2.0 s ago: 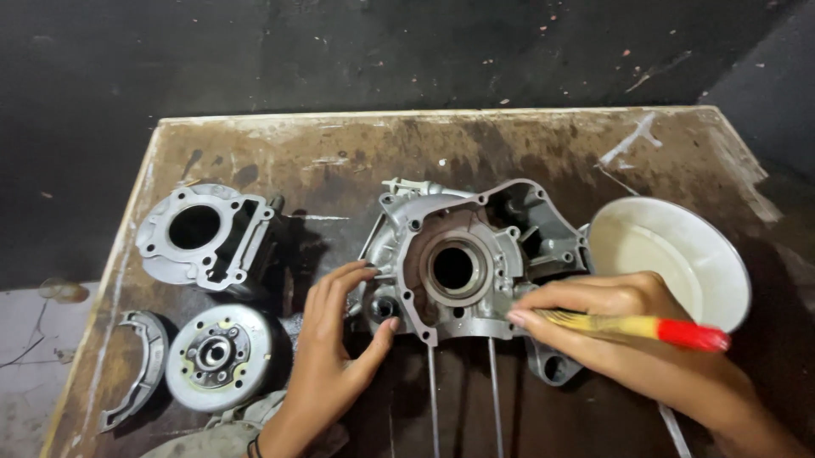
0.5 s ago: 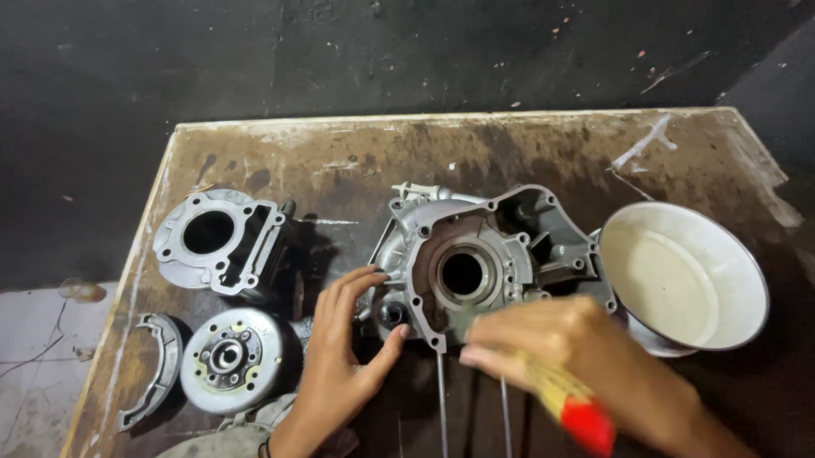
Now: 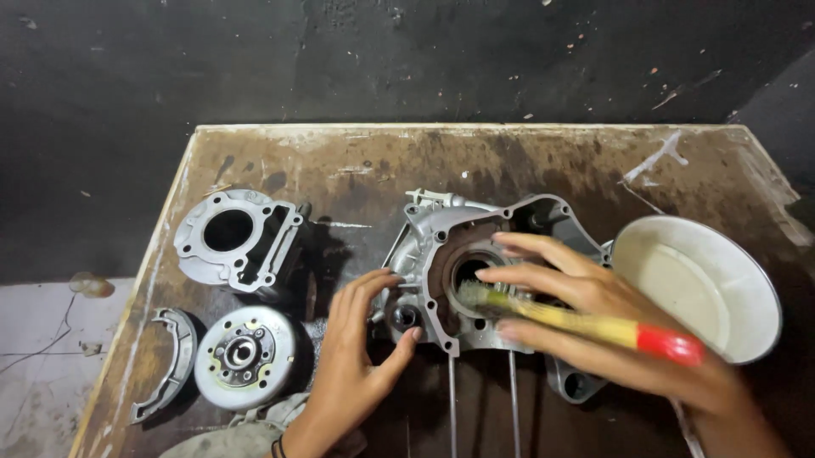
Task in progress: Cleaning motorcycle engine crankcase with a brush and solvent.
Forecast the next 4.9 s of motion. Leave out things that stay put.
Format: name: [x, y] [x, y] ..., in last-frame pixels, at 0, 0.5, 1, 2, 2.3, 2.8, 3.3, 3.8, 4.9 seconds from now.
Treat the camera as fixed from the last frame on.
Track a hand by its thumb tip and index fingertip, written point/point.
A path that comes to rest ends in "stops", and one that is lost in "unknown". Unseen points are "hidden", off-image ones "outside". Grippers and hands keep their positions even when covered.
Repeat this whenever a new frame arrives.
paintbrush with red-tipped wooden handle: [567, 319] [544, 344] [542, 316] [553, 269] [552, 265] [533, 315] [529, 304] [537, 287] [541, 305]
right hand: [509, 320]/[493, 280] [539, 341]/[514, 309] [501, 303]/[486, 270] [505, 258]/[486, 243] [500, 261]/[495, 241] [485, 304]/[479, 274] [490, 303]/[483, 278] [481, 278]/[472, 250] [480, 313]/[461, 293]

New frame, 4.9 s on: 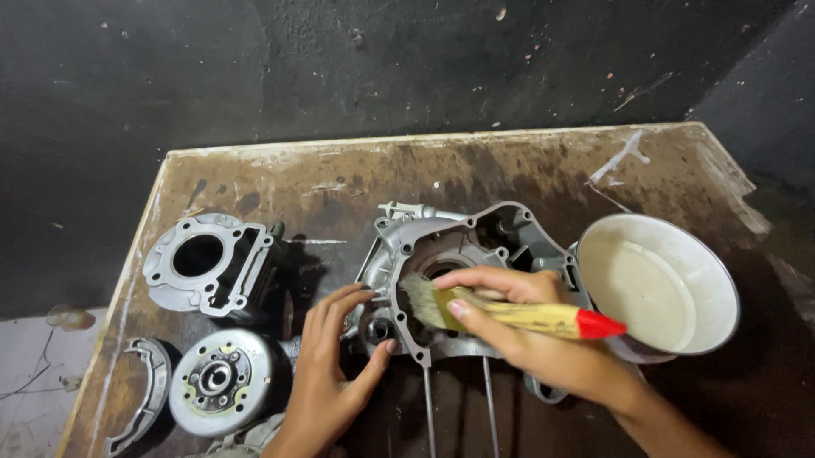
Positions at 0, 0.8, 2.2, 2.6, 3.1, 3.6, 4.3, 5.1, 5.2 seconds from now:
paintbrush with red-tipped wooden handle: [509, 314] [632, 245] [500, 314] [505, 310] [512, 311] [521, 330] [505, 360] [493, 334] [505, 303]
right hand: [451, 326]/[433, 308] [606, 250]/[603, 243] [452, 304]/[439, 274] [458, 311]/[440, 294] [462, 313]/[446, 296] [462, 325]/[443, 294] [455, 337]/[435, 290] [446, 317]/[427, 300] [453, 299]/[435, 279]

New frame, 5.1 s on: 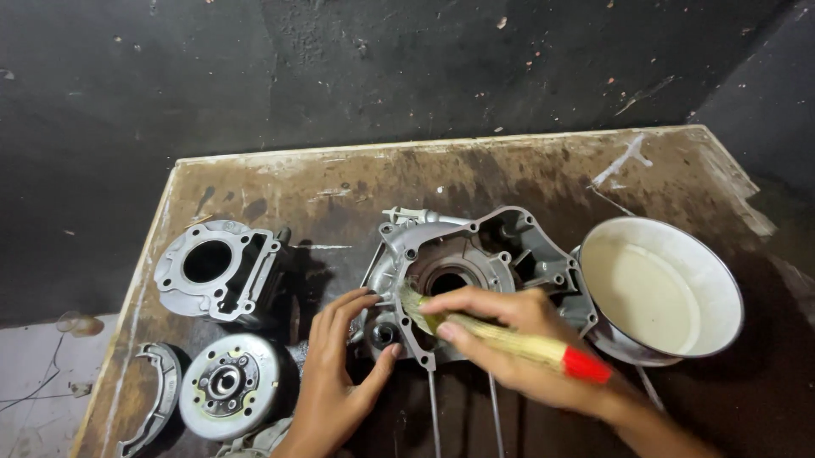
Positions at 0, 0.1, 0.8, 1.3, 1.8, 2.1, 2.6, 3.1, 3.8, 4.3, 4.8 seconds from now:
paintbrush with red-tipped wooden handle: [499, 337] [510, 307] [482, 369] [520, 307] [531, 294] [491, 321] [456, 338] [477, 341] [511, 300] [496, 350] [491, 365]
right hand: [452, 321]/[433, 305] [459, 304]/[442, 284] [458, 347]/[434, 331] [486, 289]/[471, 264] [499, 279]/[484, 256] [466, 299]/[453, 277] [450, 314]/[432, 292] [455, 317]/[438, 295] [473, 291]/[455, 276] [468, 353]/[437, 341] [463, 361]/[437, 343]

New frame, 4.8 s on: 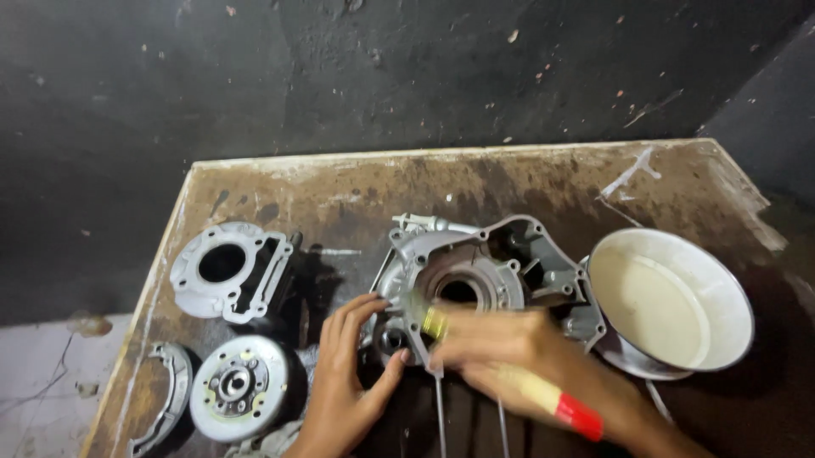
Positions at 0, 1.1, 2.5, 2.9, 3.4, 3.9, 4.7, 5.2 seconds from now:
paintbrush with red-tipped wooden handle: [499, 368] [515, 312] [523, 305] [511, 300] [513, 298] [520, 317] [527, 362] [522, 338]
left hand: [402, 354]/[380, 304] [396, 350]/[366, 293] [397, 352]/[383, 303] stops
right hand: [471, 363]/[446, 345] [490, 332]/[464, 323] [489, 319]/[463, 306] [465, 301]/[468, 284] [464, 307]/[466, 298] [486, 344]/[469, 326] [496, 378]/[478, 352] [495, 352]/[478, 327]

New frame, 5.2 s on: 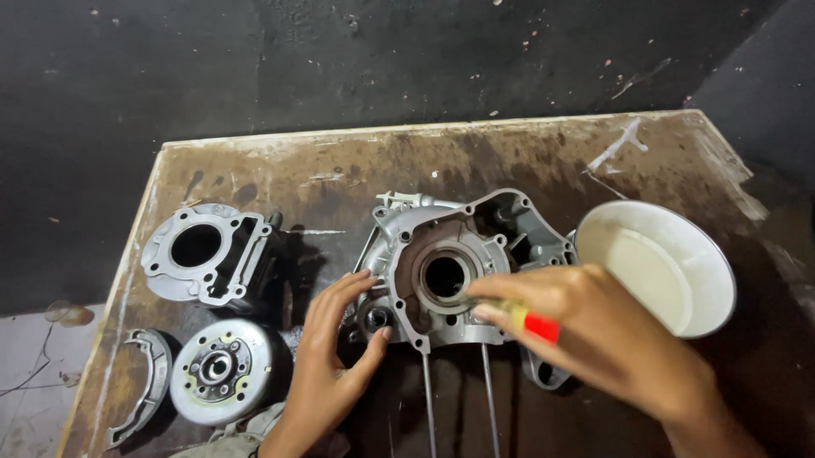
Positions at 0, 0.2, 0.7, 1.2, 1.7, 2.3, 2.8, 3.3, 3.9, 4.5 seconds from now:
paintbrush with red-tipped wooden handle: [507, 312] [513, 305] [512, 303] [517, 309] [515, 310] [554, 231] [554, 266] [532, 276] [438, 314] [428, 309]
right hand: [480, 326]/[463, 303] [486, 317]/[474, 303] [492, 312]/[473, 296] [494, 324]/[474, 315] [494, 316]/[480, 306] [503, 246]/[495, 236] [509, 284]/[495, 237] [490, 287]/[482, 226] [452, 329]/[439, 289] [444, 315]/[432, 293]

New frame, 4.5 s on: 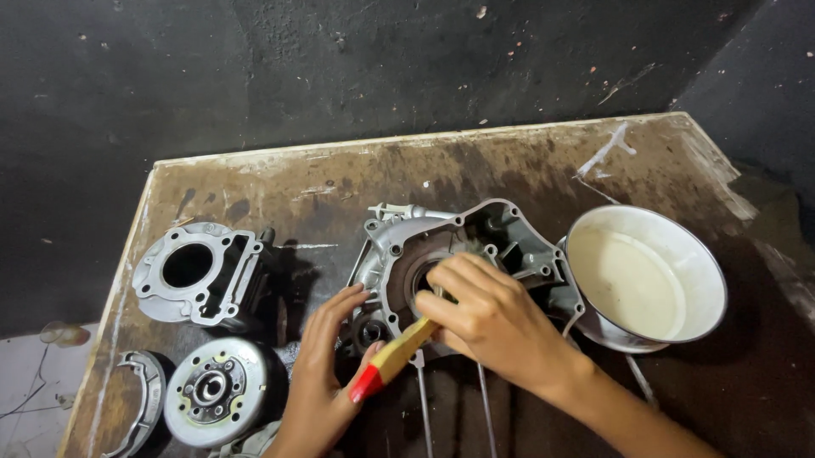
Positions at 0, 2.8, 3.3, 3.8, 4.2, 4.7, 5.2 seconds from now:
paintbrush with red-tipped wooden handle: [427, 324] [409, 325] [408, 283] [407, 330] [408, 305] [407, 339] [402, 283]
left hand: [383, 347]/[364, 297] [377, 327]/[448, 296] [382, 293]/[441, 268] [373, 329]/[447, 303] [390, 320]/[446, 278] [374, 339]/[438, 301] [368, 302]/[433, 265]

